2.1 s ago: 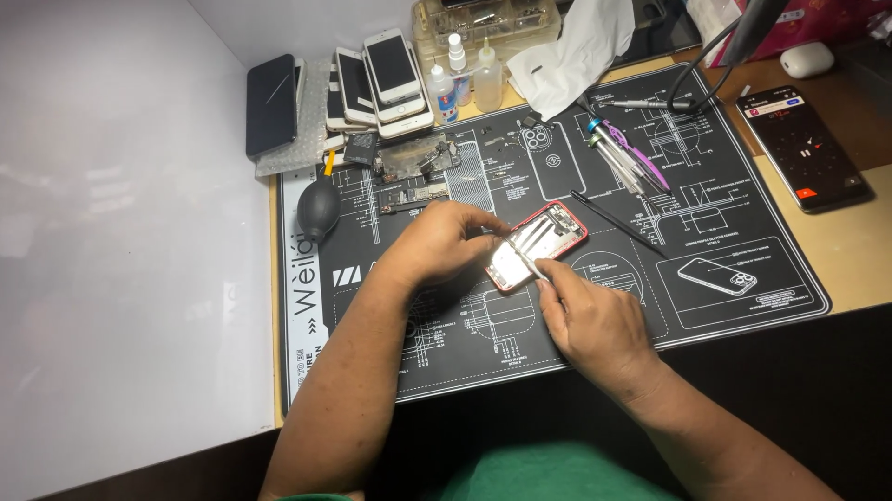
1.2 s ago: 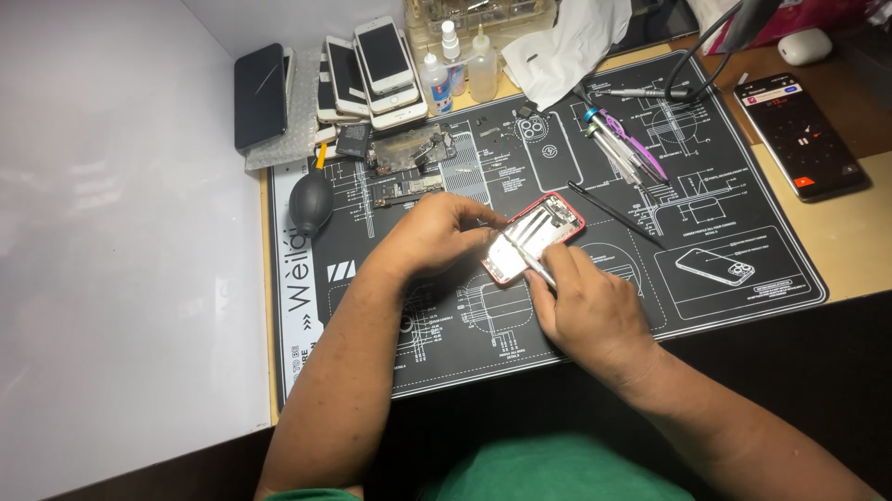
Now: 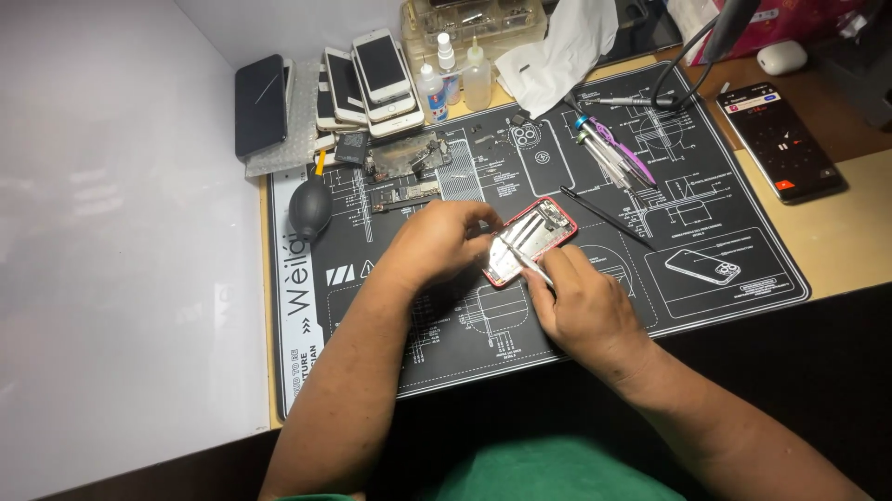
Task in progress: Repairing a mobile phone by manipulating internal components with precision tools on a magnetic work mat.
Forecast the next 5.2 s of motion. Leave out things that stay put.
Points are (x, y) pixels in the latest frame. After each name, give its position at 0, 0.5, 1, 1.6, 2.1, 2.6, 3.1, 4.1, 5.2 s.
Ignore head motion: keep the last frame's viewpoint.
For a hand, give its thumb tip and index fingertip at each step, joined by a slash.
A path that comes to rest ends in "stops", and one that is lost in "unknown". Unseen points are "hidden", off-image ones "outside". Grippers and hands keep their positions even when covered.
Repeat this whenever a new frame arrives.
silver precision screwdriver with red cap: (537, 270) (533, 268) (552, 265) (556, 189) (557, 192) (594, 175) (591, 184) (530, 282) (514, 270)
left hand: (486, 245)/(499, 232) (485, 244)/(496, 233) (483, 241)/(492, 228) (455, 195)/(498, 148) (471, 194)/(500, 179) (465, 189)/(491, 164) (471, 216)/(458, 228) (470, 251)/(474, 245) (471, 249)/(479, 244)
right hand: (529, 273)/(543, 275) (528, 274)/(540, 274) (542, 267)/(548, 260) (547, 194)/(551, 188) (551, 197)/(553, 191) (588, 174)/(590, 174) (594, 190)/(603, 187) (528, 283)/(534, 287) (519, 283)/(525, 285)

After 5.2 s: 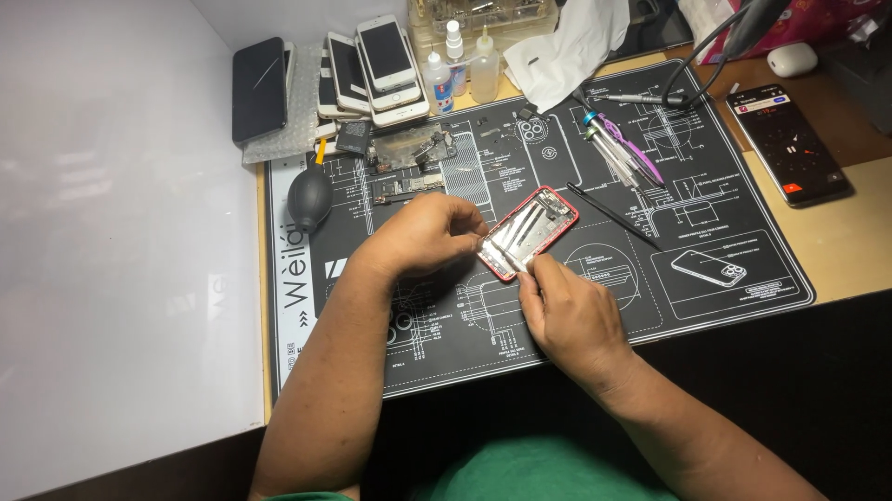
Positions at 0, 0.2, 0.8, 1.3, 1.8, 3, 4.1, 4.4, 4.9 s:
red open phone housing: (527, 234) (527, 233) (526, 233) (526, 233) (527, 234) (528, 233) (531, 251) stops
silver precision screwdriver with red cap: (520, 266) (513, 262) (522, 264) (519, 262) (525, 266) (527, 267) (562, 177) (558, 183) (560, 187)
left hand: (476, 244)/(484, 239) (477, 244)/(483, 239) (474, 245)/(483, 240) (473, 244)/(481, 239) (474, 244)/(481, 240) (482, 248)/(479, 240) (535, 218)/(511, 162) (539, 198)/(505, 162) (539, 201)/(516, 168)
right hand: (525, 279)/(531, 282) (520, 274)/(521, 271) (518, 268)/(533, 271) (514, 261)/(541, 280) (514, 269)/(535, 274) (517, 272)/(535, 275) (551, 182)/(563, 175) (548, 189)/(559, 181) (549, 190)/(560, 181)

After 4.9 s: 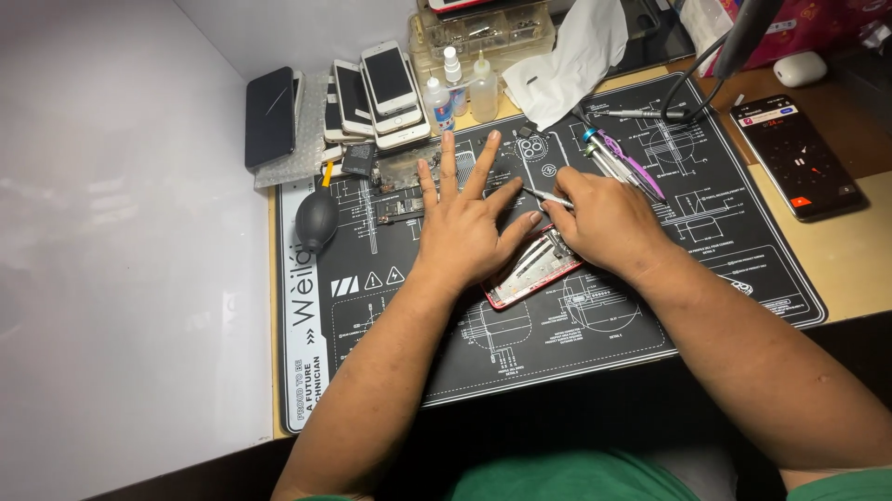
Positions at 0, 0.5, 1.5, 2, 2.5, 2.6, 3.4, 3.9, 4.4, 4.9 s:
red open phone housing: (532, 270) (532, 270) (526, 267) (526, 256) (520, 257) (519, 259) (520, 256) (519, 259) stops
silver precision screwdriver with red cap: (563, 202) (601, 192) (604, 201) stops
black tweezers: (616, 231) (616, 231) (596, 223) (517, 135) (535, 196) (532, 202) (531, 207) (527, 209) (530, 208) (535, 197)
left hand: (540, 217)/(518, 184) (532, 220)/(503, 174) (493, 315)/(476, 253) (495, 303)/(476, 250) (481, 294)/(469, 235) (481, 293)/(468, 235) (480, 292)/(464, 240) (481, 297)/(466, 242) (479, 302)/(469, 243) (485, 308)/(473, 242)
right hand: (552, 205)/(563, 196) (588, 196)/(598, 192) (615, 236)/(625, 249) (547, 174)/(531, 136) (521, 220)/(512, 207) (520, 221)/(513, 208) (521, 228)/(510, 216) (517, 228)/(508, 220) (521, 228)/(513, 221) (521, 215)/(514, 204)

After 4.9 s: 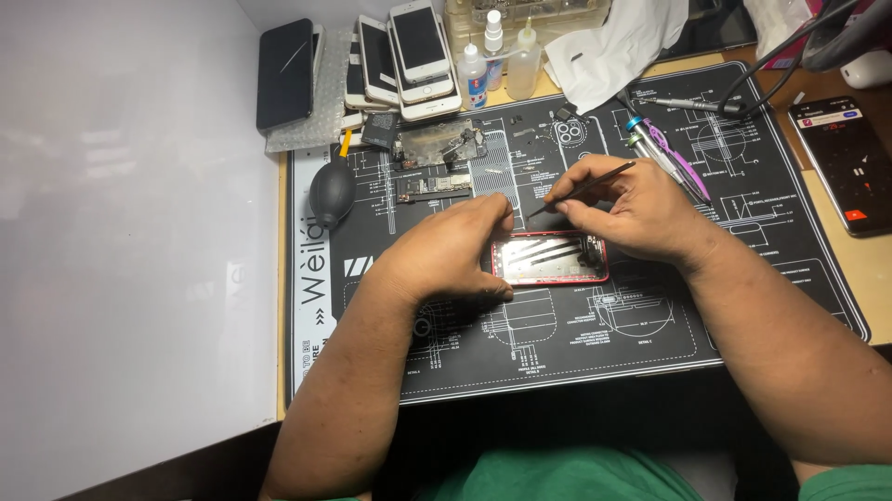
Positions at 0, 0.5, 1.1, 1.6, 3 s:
black tweezers: (581, 189) (604, 152) (540, 173) (550, 165) (548, 172)
left hand: (511, 304)/(503, 232) (493, 226)/(495, 208) (473, 183)/(492, 175) (481, 180)/(464, 181) (484, 194)/(491, 175)
right hand: (560, 207)/(553, 195) (581, 165)/(581, 150) (523, 182)/(516, 172) (540, 175)/(536, 167) (532, 179)/(525, 169)

